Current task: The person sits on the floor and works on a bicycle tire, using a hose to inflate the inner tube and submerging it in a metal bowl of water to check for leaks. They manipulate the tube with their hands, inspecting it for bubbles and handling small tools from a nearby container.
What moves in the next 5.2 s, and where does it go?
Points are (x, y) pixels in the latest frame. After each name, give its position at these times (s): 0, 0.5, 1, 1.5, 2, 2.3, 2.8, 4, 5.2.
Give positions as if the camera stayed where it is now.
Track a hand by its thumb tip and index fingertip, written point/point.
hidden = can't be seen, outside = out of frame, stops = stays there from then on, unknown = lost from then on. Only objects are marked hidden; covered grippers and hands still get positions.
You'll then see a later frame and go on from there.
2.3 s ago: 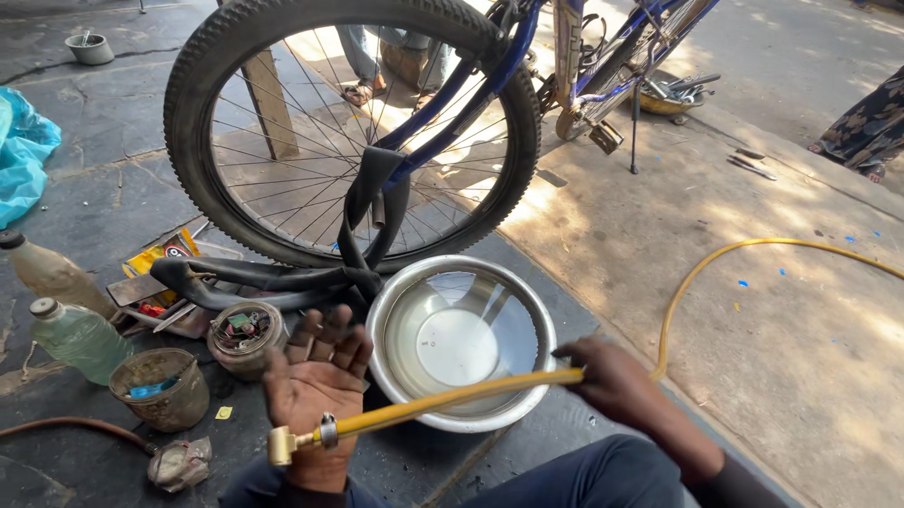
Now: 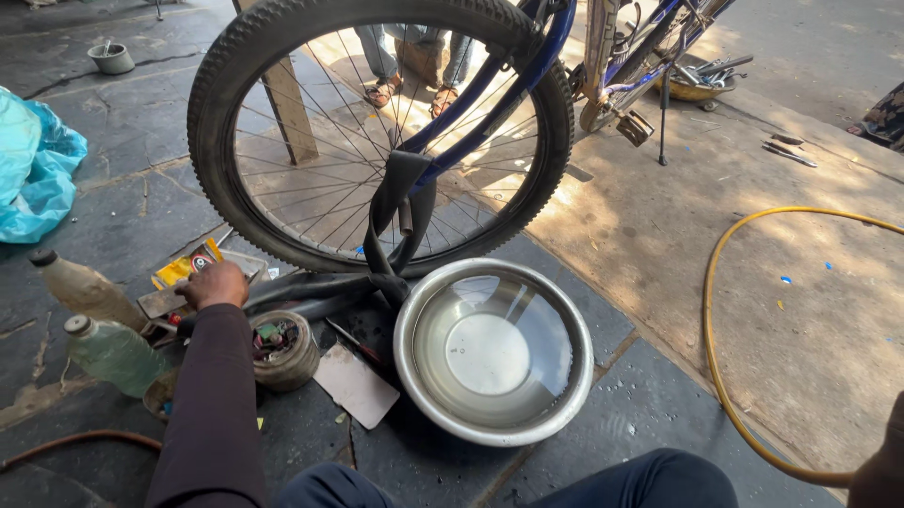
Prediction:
yellow air hose with brass nozzle: (709, 317) (707, 308) (711, 279) (687, 353) (676, 326) (698, 282) (686, 314) (616, 326) (620, 323)
black rubber inner tube: (367, 279) (359, 286) (345, 225) (427, 335) (437, 314) (420, 328) (485, 338) (388, 296) (392, 304)
left hand: (234, 275)/(221, 268) (228, 302)/(210, 295) (172, 159)/(209, 151) (483, 399)/(494, 360) (434, 359)/(454, 346) (422, 336)/(409, 313) (466, 368)/(453, 347) (439, 331)/(435, 329) (448, 323)/(444, 322)
right hand: (881, 416)/(890, 402) (831, 390)/(856, 383) (701, 373)/(738, 359) (499, 424)/(491, 391) (528, 368)/(536, 337) (614, 383)/(617, 344) (534, 330)/(529, 311) (453, 290)/(453, 319) (452, 287)/(450, 310)

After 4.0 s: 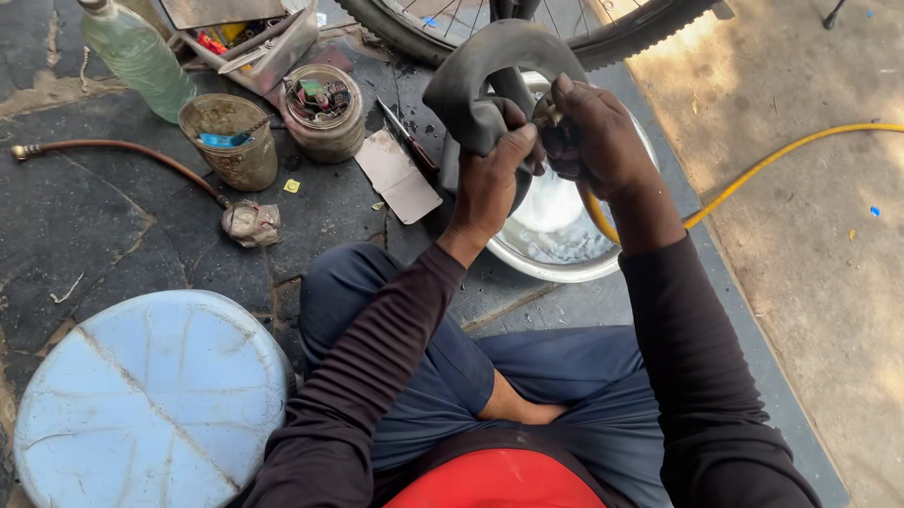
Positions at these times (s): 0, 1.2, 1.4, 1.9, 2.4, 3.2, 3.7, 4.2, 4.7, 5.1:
yellow air hose with brass nozzle: (734, 186) (739, 185) (752, 183) (762, 200) (750, 193) (740, 176) (740, 176) (740, 176) (740, 176) (752, 190)
black rubber inner tube: (473, 71) (468, 87) (470, 91) (500, 39) (259, 95) (308, 144) (329, 148) (367, 128) (387, 141) (437, 153)
left hand: (527, 129)/(522, 127) (532, 127)/(528, 124) (529, 128)/(527, 113) (520, 117)/(512, 91) outside (109, 94)/(132, 97) (146, 81)/(168, 91) (214, 52)/(229, 53) (326, 35)/(345, 25) (350, 55)/(380, 58)
right hand: (568, 80)/(549, 120) (561, 78)/(544, 111) (543, 89)/(529, 109) (539, 84)/(511, 84) (448, 282)/(460, 272) (449, 100)/(434, 83) outside outside (573, 228)/(566, 221) (485, 331)/(482, 323)

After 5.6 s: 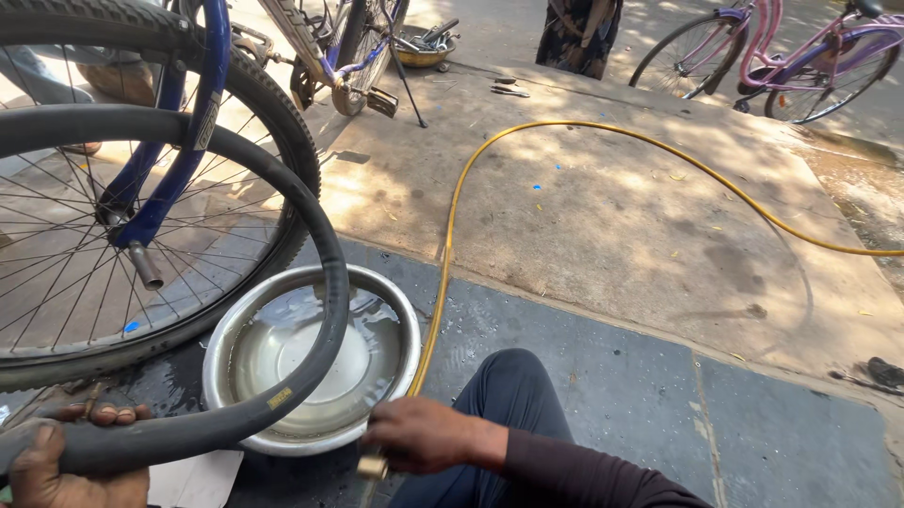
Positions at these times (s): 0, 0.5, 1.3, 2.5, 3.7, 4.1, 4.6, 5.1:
yellow air hose with brass nozzle: (487, 144) (489, 151) (428, 267) (429, 257) (435, 248) (437, 238) (472, 246) (449, 376)
black rubber inner tube: (198, 430) (278, 387) (196, 442) (190, 441) (174, 436) (181, 418) (110, 425) (182, 405)
left hand: (61, 430)/(79, 415) (250, 375)/(263, 356) (304, 371)/(297, 356) (306, 366)/(301, 352) (273, 365)/(276, 365) (275, 364)/(284, 364) (174, 387)/(164, 378) (226, 377)/(227, 362)
right hand: (383, 464)/(367, 436) (375, 253)/(378, 216) (306, 328)/(287, 311) (297, 331)/(286, 312) (284, 351)/(261, 334) (280, 312)/(264, 288) (351, 491)/(346, 485) (330, 398)/(316, 341)

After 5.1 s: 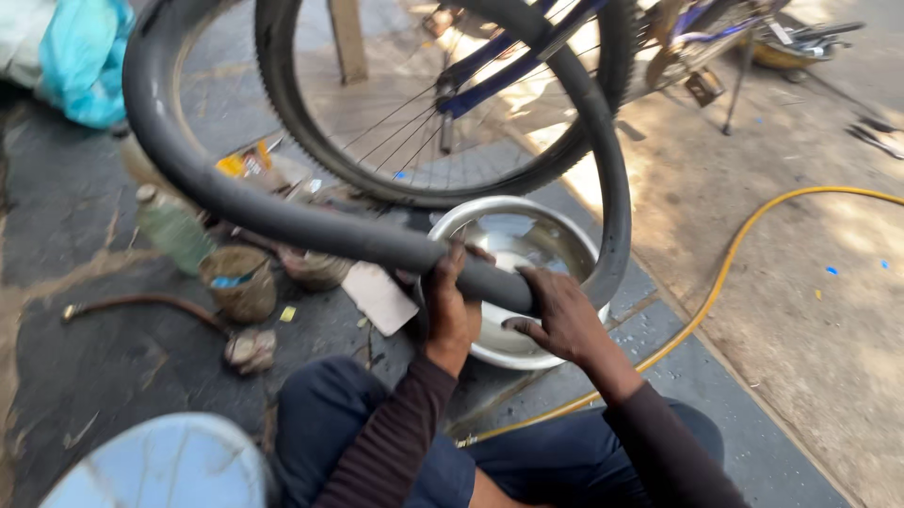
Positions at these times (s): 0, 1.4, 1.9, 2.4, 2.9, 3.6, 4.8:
black rubber inner tube: (417, 254) (510, 275) (512, 290) stops
left hand: (454, 255)/(458, 244) (391, 218)/(377, 208) unknown
right hand: (508, 325)/(525, 274) (576, 312)/(573, 294) (565, 319)/(578, 304) stops

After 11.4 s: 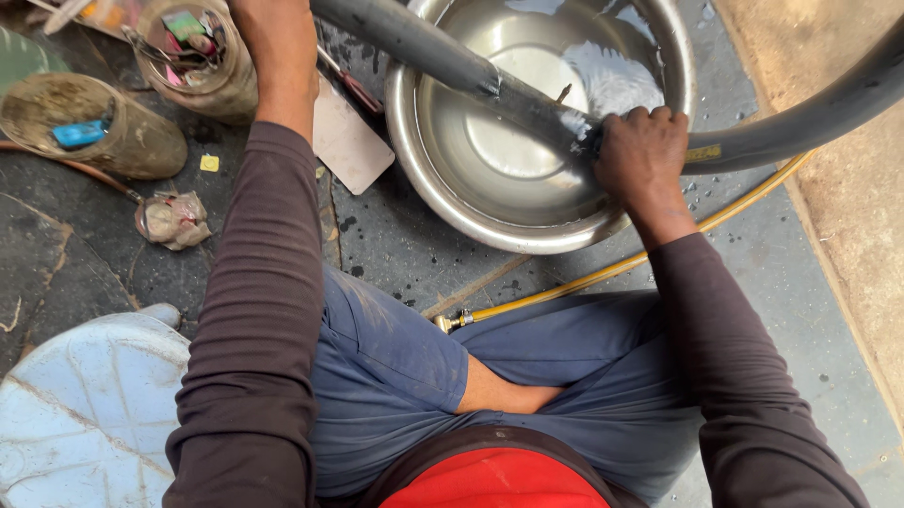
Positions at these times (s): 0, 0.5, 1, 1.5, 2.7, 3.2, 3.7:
left hand: outside (391, 80)/(383, 66) (499, 182)/(490, 134) (503, 193)/(487, 155) unknown
right hand: (602, 146)/(616, 137) (603, 136)/(613, 133) (605, 124)/(607, 123) (600, 136)/(605, 130) (610, 141)/(613, 128) (602, 155)/(609, 123) (606, 154)/(614, 128)

